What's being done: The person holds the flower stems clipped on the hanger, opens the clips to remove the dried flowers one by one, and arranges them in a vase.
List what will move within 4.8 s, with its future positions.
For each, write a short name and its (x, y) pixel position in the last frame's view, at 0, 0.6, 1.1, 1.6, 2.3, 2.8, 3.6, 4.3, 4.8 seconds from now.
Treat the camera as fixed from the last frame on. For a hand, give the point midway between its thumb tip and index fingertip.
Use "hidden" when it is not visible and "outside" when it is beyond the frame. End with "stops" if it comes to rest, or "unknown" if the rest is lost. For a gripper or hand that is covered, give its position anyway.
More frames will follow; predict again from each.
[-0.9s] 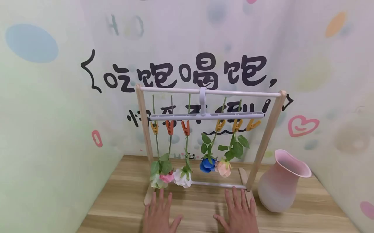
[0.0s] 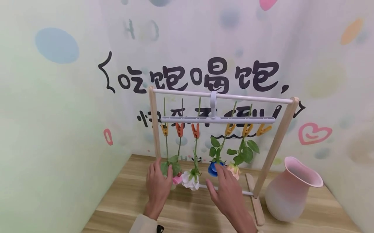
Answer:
pale green rose: (167, 164) (167, 164) (168, 165) (168, 164) (167, 166) (167, 166) (169, 168) (167, 181) (169, 186)
yellow clip: (165, 130) (165, 130) (165, 130) (165, 130) (166, 131) (166, 131) (167, 133) (167, 133) (174, 118)
left hand: (166, 162) (168, 162) (169, 164) (169, 165) (168, 167) (171, 162) (172, 166) (167, 177) (167, 188)
right hand: (209, 172) (191, 154) (174, 142) (168, 135) (164, 130) (164, 130) (164, 131) (164, 133) (167, 133)

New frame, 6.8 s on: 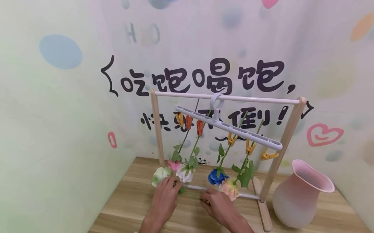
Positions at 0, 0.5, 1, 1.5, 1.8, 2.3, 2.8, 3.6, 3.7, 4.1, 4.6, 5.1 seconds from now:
pale green rose: (168, 179) (178, 171) (188, 158) (199, 147) (212, 139) (243, 121) (284, 96) (307, 94) (307, 97) (309, 111) (315, 127) (311, 145)
left hand: (178, 187) (174, 177) (170, 161) (174, 152) (176, 150) (178, 154) (177, 155) stops
right hand: (199, 202) (206, 195) (215, 187) (224, 180) (233, 174) (257, 161) (286, 136) (309, 130) (309, 133) (309, 144) (307, 161) (307, 169)

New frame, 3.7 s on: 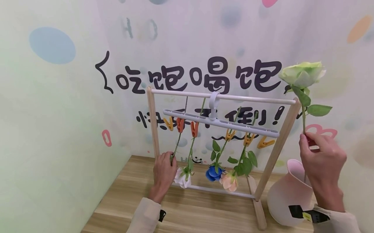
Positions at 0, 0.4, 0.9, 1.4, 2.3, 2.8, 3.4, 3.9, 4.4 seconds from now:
pale green rose: (303, 98) (305, 111) (311, 127) (306, 144) (296, 147) stops
pink rose: (173, 158) (172, 158) (171, 158) (170, 160) (168, 162) (167, 165) (169, 167) (170, 167) (172, 167)
orange clip: (181, 125) (181, 125) (181, 125) (181, 125) (181, 125) (181, 125) (181, 125) (176, 133) (178, 131)
right hand: (305, 133) (305, 144) (302, 160) (302, 168) (299, 162) (230, 149) (181, 139) (175, 131) (177, 130)

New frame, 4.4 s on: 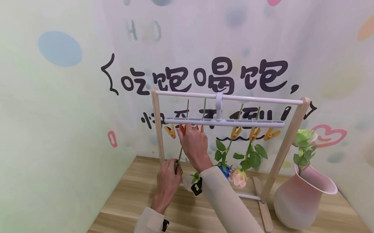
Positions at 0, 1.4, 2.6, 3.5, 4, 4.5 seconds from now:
pink rose: (177, 166) (177, 166) (178, 181) (179, 191) (179, 196) (179, 200)
left hand: (178, 164) (178, 165) (177, 185) (178, 193) (176, 200) (176, 202)
right hand: (181, 131) (182, 129) (183, 132) (184, 138) (196, 149) (204, 165)

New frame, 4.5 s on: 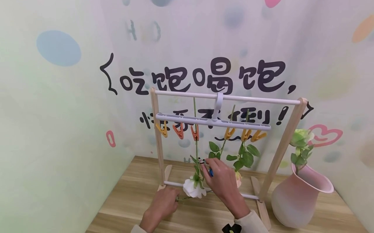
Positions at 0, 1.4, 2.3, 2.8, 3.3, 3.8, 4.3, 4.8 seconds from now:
pink rose: (178, 199) (182, 205) (186, 193) (196, 179) (213, 158) (237, 135) (259, 118) (286, 107)
left hand: (175, 201) (178, 206) (183, 176) (174, 166) (183, 163) (195, 162) (197, 163) (198, 165)
right hand: (203, 164) (203, 211) (211, 205) (221, 196) (234, 178) (254, 163) (271, 150) (290, 138)

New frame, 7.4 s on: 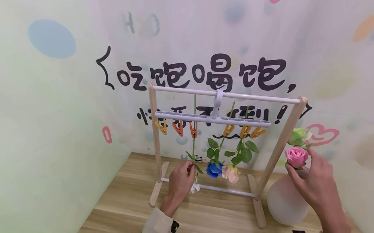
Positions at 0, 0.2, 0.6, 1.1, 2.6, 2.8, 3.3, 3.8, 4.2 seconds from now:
white rose: (195, 172) (195, 172) (195, 173) (196, 173) (188, 188) (187, 190) (184, 195) (183, 192) (180, 187)
left hand: (194, 166) (194, 167) (194, 167) (196, 168) (188, 186) (185, 190) (181, 197) (178, 194) (176, 187)
right hand: (297, 158) (292, 151) (236, 143) (197, 135) (194, 134) (195, 136) (202, 145) (202, 165) (199, 183)

